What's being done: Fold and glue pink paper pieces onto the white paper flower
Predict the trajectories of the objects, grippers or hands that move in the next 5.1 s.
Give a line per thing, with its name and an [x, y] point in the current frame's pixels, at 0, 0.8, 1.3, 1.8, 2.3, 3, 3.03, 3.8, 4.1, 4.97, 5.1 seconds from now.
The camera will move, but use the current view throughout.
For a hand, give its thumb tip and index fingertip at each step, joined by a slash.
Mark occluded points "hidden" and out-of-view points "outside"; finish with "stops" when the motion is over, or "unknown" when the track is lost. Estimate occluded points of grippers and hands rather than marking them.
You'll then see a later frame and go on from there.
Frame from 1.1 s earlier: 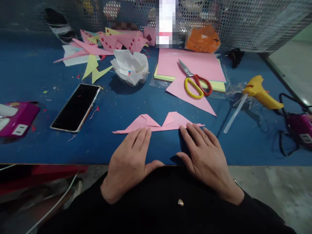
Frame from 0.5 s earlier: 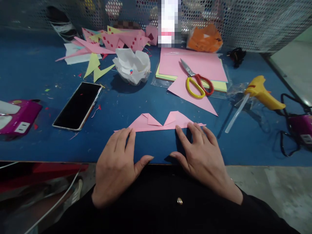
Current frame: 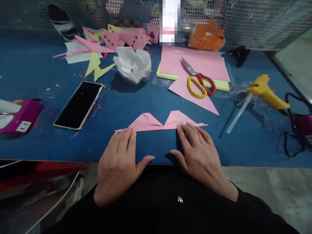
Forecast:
left hand: [153, 154]/[135, 130] [164, 160]/[145, 130] [169, 165]/[161, 127] [172, 163]/[160, 126] [172, 166]/[161, 127] [158, 160]/[136, 130] [156, 160]/[135, 130] [144, 151]/[129, 124] [133, 142]/[118, 117] [176, 168]/[171, 134] [175, 166]/[171, 133]
right hand: [170, 149]/[177, 126] [163, 155]/[165, 127] [165, 147]/[164, 126] [183, 140]/[190, 124] [167, 147]/[164, 129] [185, 141]/[188, 124] stops

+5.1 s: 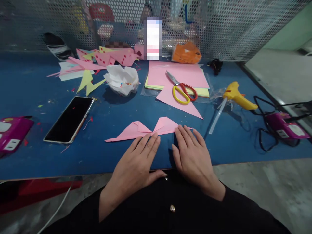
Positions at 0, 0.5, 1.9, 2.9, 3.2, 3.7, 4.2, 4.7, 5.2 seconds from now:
left hand: [166, 172]/[160, 139] [164, 169]/[161, 139] [150, 138]/[153, 132] [137, 148]/[133, 133] [125, 146]/[112, 126] [163, 159]/[157, 133] [162, 157]/[156, 134] [162, 153]/[152, 132] [158, 149]/[156, 131]
right hand: [173, 146]/[175, 129] [168, 150]/[172, 131] [165, 134]/[160, 127] [174, 135]/[178, 122] [174, 135]/[178, 122] [172, 136]/[175, 121] [165, 142]/[167, 127] [172, 139]/[179, 123] [161, 145]/[161, 127]

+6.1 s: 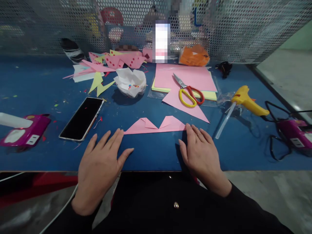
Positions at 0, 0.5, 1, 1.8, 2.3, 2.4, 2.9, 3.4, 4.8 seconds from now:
folded pink origami paper: [158, 129] [158, 130] [158, 129] [158, 130] [165, 122] [164, 118] [161, 122] [163, 120] [163, 126]
left hand: [134, 150]/[125, 130] [165, 161]/[159, 136] [163, 160]/[157, 135] [148, 128]/[151, 122] [164, 122]/[163, 122] [162, 118]/[162, 121] [165, 106]/[165, 116] [145, 118]/[151, 112] [160, 147]/[162, 146]
right hand: [180, 140]/[185, 125] [170, 144]/[174, 126] [177, 142]/[180, 127] [182, 128]/[178, 129] [187, 120]/[180, 118] [202, 114]/[203, 101] [187, 106]/[181, 108] [166, 138]/[159, 132] [171, 146]/[170, 148]

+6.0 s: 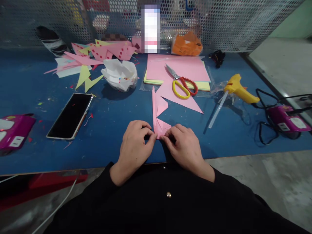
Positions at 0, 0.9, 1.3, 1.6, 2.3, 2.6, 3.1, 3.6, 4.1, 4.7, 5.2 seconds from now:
folded pink origami paper: [156, 116] [157, 116] [157, 116] [157, 116] [157, 117] [156, 117] [156, 117] [157, 108] [142, 100] [134, 107] [158, 107]
left hand: [154, 132]/[153, 139] [155, 133]/[151, 140] [156, 134]/[159, 128] [158, 138]/[162, 131] [160, 154]/[161, 135] [159, 154]/[159, 136] [156, 142]/[158, 136] [152, 122]/[149, 114] [135, 105]/[140, 103] [115, 91]/[123, 89] [157, 131]/[161, 125]
right hand: [162, 135]/[166, 139] [162, 134]/[167, 139] [162, 134]/[167, 139] [162, 135]/[167, 138] [166, 147]/[164, 134] [164, 158]/[162, 139] [169, 146]/[161, 140] [160, 128]/[157, 130] [163, 95]/[157, 85] [160, 119]/[157, 124] [168, 126]/[164, 116]

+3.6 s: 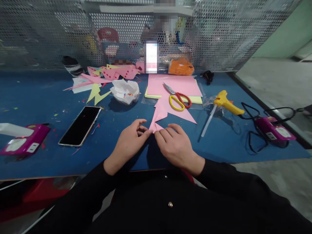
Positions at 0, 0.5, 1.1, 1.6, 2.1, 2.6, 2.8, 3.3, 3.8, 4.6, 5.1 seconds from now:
folded pink origami paper: [156, 119] [143, 112] [137, 118] [157, 118] [156, 121] [155, 121] [155, 122] [155, 121] stops
left hand: [152, 131]/[149, 124] [137, 117]/[141, 115] [122, 106]/[128, 104] [155, 139]/[159, 133] [156, 139]/[156, 139] [155, 139]/[155, 140] [154, 142]/[155, 141] [153, 140]/[154, 141] [153, 137]/[152, 141] [156, 139]/[159, 135] [160, 146]/[161, 136]
right hand: [158, 136]/[156, 139] [161, 108]/[156, 100] [158, 129]/[156, 133] [166, 135]/[162, 126] [169, 139]/[161, 131] [163, 140]/[159, 137] [163, 142]/[159, 141] [163, 138]/[162, 140] [162, 135]/[164, 138] [163, 135]/[163, 135] [165, 139]/[160, 129]

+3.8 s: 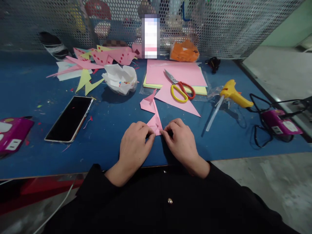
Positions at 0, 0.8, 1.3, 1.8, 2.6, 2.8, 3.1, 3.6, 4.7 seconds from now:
folded pink origami paper: [155, 113] [155, 113] [155, 112] [155, 112] [155, 113] [155, 113] [152, 110] [144, 95] [147, 86]
left hand: [153, 132]/[152, 135] [156, 134]/[160, 129] [161, 142]/[162, 130] [164, 147]/[164, 134] [144, 116]/[148, 107] [127, 71]/[133, 70] [152, 89]/[153, 89] [144, 92]/[146, 95] [117, 77]/[116, 76]
right hand: [164, 129]/[165, 132] [164, 129]/[165, 129] [167, 134]/[161, 123] [173, 140]/[160, 125] [164, 134]/[159, 133] [162, 134]/[159, 133] [164, 126]/[159, 124] [155, 91]/[148, 81] [168, 82]/[165, 83]

